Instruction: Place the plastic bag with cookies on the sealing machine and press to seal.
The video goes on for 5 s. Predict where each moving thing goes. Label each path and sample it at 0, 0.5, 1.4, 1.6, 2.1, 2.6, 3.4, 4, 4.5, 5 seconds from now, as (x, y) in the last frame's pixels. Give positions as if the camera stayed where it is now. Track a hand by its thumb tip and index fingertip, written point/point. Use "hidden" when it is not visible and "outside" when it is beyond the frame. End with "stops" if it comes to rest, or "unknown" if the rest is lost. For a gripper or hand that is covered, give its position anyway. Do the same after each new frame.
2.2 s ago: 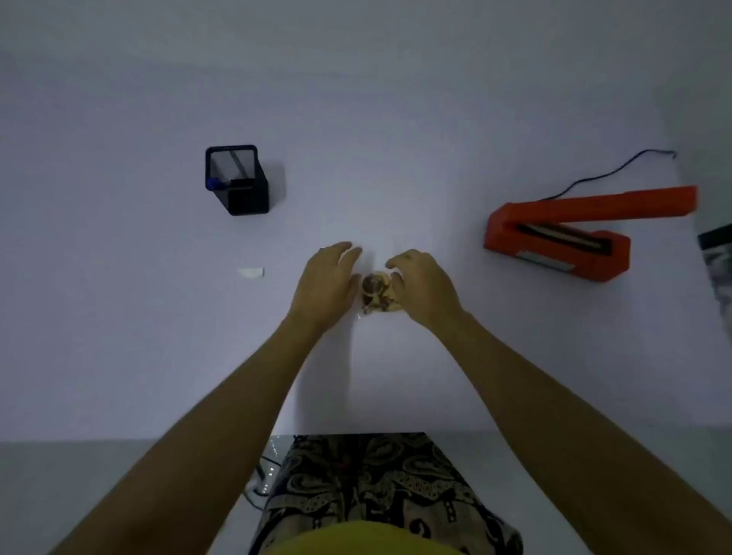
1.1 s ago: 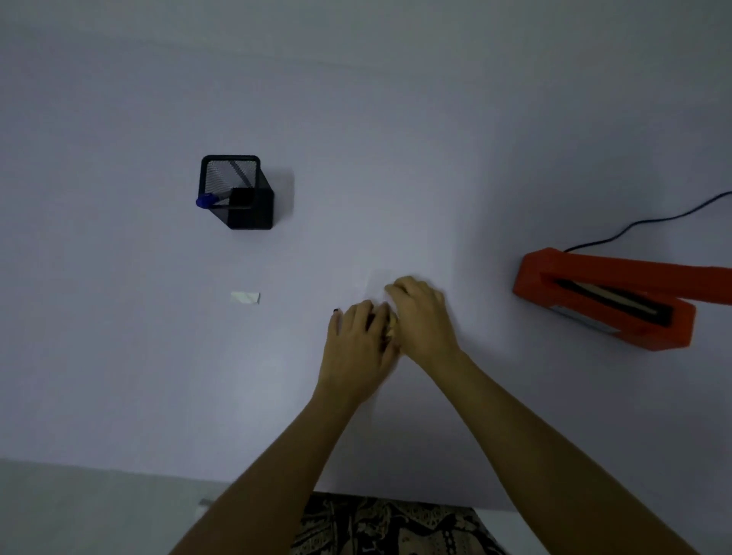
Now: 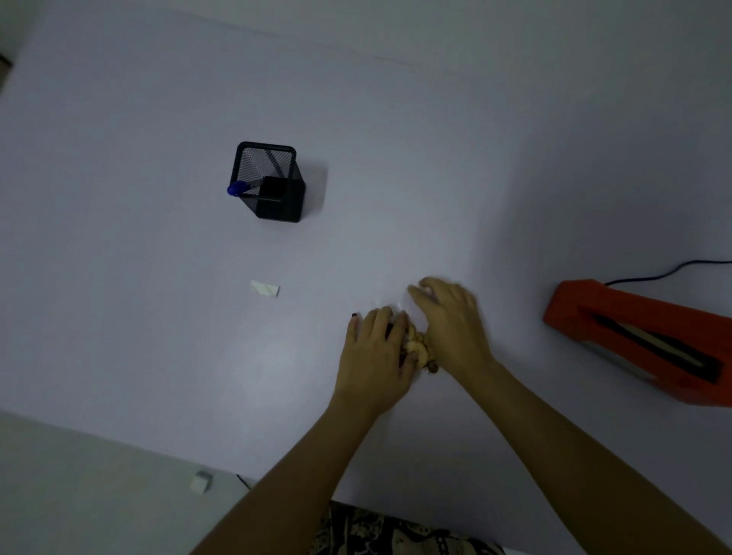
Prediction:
clear plastic bag of cookies: (419, 348) (418, 348) (418, 349) (418, 349) (417, 349) (409, 343) (407, 341) (414, 341) (411, 342) (450, 361)
left hand: (413, 353)/(401, 318) (412, 352)/(400, 316) (410, 352)/(397, 314) (411, 352)/(398, 314) (411, 354)/(397, 317) (392, 325)/(391, 294) (384, 328)/(382, 290) (396, 322)/(388, 288) (382, 297)/(384, 301) (429, 322)/(437, 328)
right hand: (421, 317)/(416, 294) (450, 312)/(396, 279) (475, 331)/(419, 299) (493, 339)/(439, 302) (467, 348)/(426, 313) (468, 354)/(424, 313) (430, 340)/(428, 298) (448, 341)/(438, 316) (446, 337)/(439, 316) (489, 351)/(484, 346)

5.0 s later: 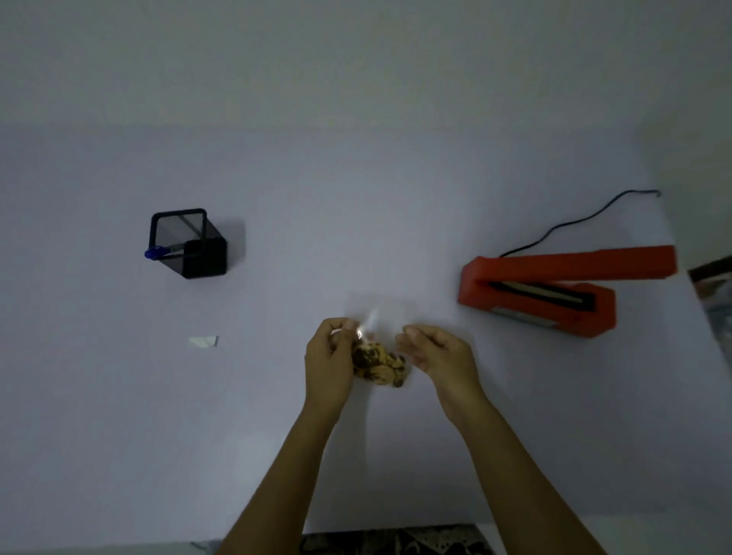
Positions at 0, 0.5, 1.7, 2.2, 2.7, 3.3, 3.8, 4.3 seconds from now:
clear plastic bag of cookies: (380, 355) (536, 384) (541, 346) stops
orange heat sealing machine: (543, 293) (543, 293) (543, 293) (543, 293) (574, 285) (578, 280) (558, 289) (544, 292)
left hand: (349, 323)/(358, 327) (533, 339)/(538, 354) (532, 305)/(526, 324) (528, 303)/(513, 321) (529, 302)/(522, 315) (532, 299)/(518, 307) (530, 302)/(519, 314) (529, 302)/(519, 317)
right hand: (407, 334)/(403, 332) (583, 351)/(570, 352) (569, 313)/(567, 316) (624, 285)/(602, 326) (680, 228)/(678, 239) (648, 190)/(635, 212) (666, 239)/(646, 262) (651, 261)/(633, 270)

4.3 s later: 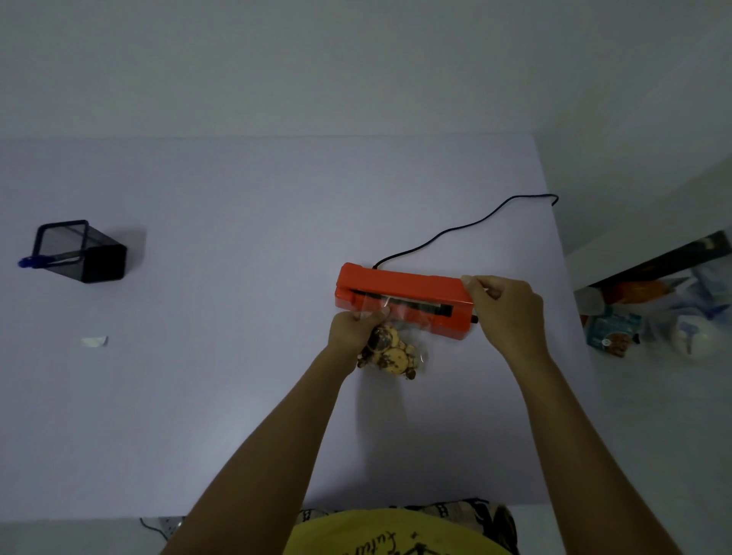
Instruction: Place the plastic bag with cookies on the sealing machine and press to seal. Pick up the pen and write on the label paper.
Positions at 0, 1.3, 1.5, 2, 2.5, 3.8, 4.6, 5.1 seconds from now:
clear plastic bag of cookies: (392, 347) (392, 344) (392, 344) (392, 344) (392, 344) (403, 338) (398, 338) (305, 371)
left hand: (388, 307)/(382, 321) (376, 285)/(373, 262) (387, 297)/(387, 271) (389, 296)/(388, 270) (388, 294)/(388, 271) (358, 308)/(356, 267) (345, 316)/(335, 278) (276, 354)/(285, 351)
right hand: (470, 271)/(467, 279) (464, 295)/(487, 326) (465, 295)/(487, 327) (465, 296)/(487, 327) (468, 293)/(488, 329) (427, 327)/(418, 329) (421, 320)/(412, 318) (330, 347)/(321, 348)

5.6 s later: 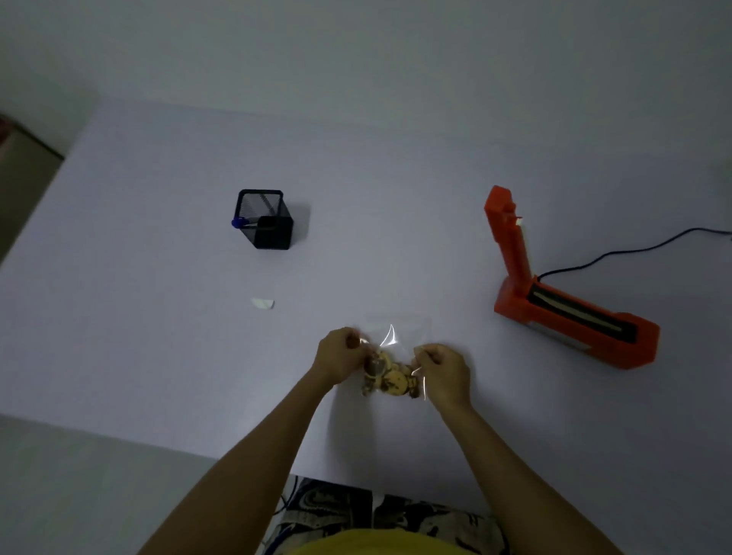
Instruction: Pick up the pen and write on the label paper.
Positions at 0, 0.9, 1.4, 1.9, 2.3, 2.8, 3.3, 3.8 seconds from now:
blue marker pen: (248, 224) (248, 224) (229, 211) (190, 103) (127, 91) outside (224, 145) (279, 229)
small blue pen cap: hidden hidden hidden (143, 148) (59, 151) outside (141, 234) (189, 274)
left hand: (374, 347)/(365, 346) (227, 260)/(220, 225) (216, 248)/(215, 217) (146, 155)/(155, 150) (30, 147)/(73, 189) outside (136, 233)/(135, 235) (182, 279)/(187, 277)
right hand: (417, 354)/(413, 359) (256, 233)/(260, 209) (225, 214)/(229, 201) (180, 52)/(194, 89) (76, 60)/(89, 109) outside (188, 119)/(181, 136) (247, 224)/(242, 221)

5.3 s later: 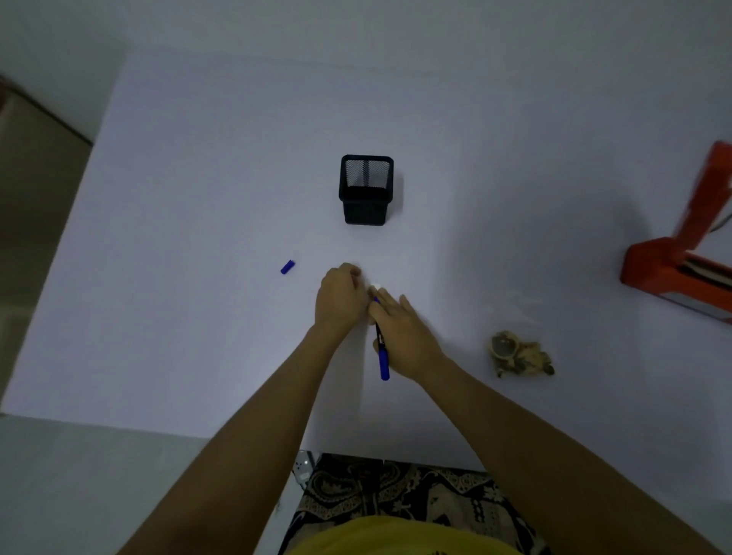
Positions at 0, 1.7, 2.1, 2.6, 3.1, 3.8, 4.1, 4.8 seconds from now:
blue marker pen: (381, 342) (397, 285) (381, 291) (408, 273) (412, 265) stops
small white label paper: (373, 287) (384, 277) (381, 278) (379, 279) hidden hidden hidden hidden
left hand: (357, 280)/(355, 269) (373, 273)/(382, 273) (375, 282)/(377, 282) (376, 298)/(376, 284) (376, 298)/(375, 285) (372, 301)/(374, 284) stops
right hand: (382, 335)/(372, 312) (403, 274)/(399, 273) (389, 283)/(385, 274) (386, 250)/(378, 249) (379, 251)/(387, 271) (381, 256)/(386, 270) stops

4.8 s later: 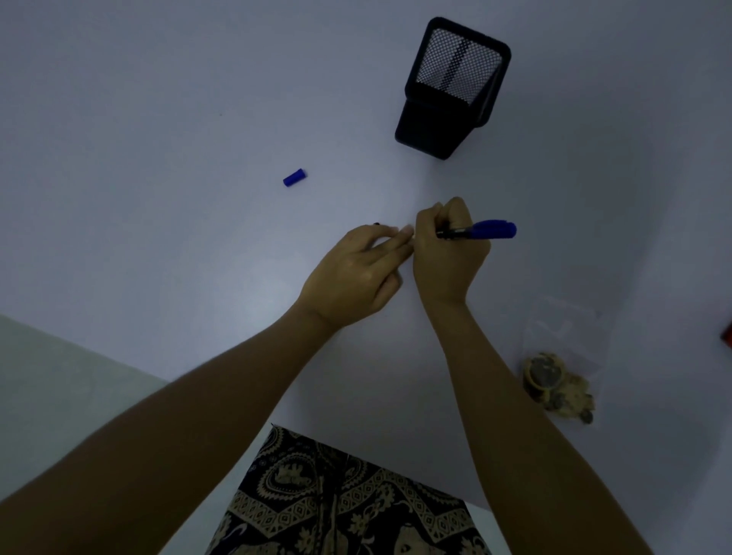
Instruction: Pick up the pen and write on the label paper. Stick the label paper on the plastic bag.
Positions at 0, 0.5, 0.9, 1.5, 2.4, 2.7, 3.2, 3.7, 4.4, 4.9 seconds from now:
blue marker pen: (472, 231) (471, 236) (469, 239) (467, 238) (482, 236) (493, 231) (548, 224) (588, 221) outside hidden
small blue pen cap: (294, 177) (294, 177) (294, 177) (294, 177) (294, 177) (294, 177) (294, 177) (318, 117) outside hidden
left hand: (392, 260)/(407, 239) (391, 262)/(406, 238) (395, 261)/(407, 236) (394, 261)/(406, 238) (393, 262)/(407, 236) (393, 262)/(406, 239) (390, 263)/(403, 244) (312, 190)/(311, 161) outside unknown
right hand: (433, 206)/(437, 229) (433, 204)/(437, 229) (437, 203)/(438, 231) (439, 207)/(436, 233) (448, 211)/(444, 234) (445, 215)/(448, 232) (485, 207)/(486, 223) (517, 176)/(512, 227) outside unknown

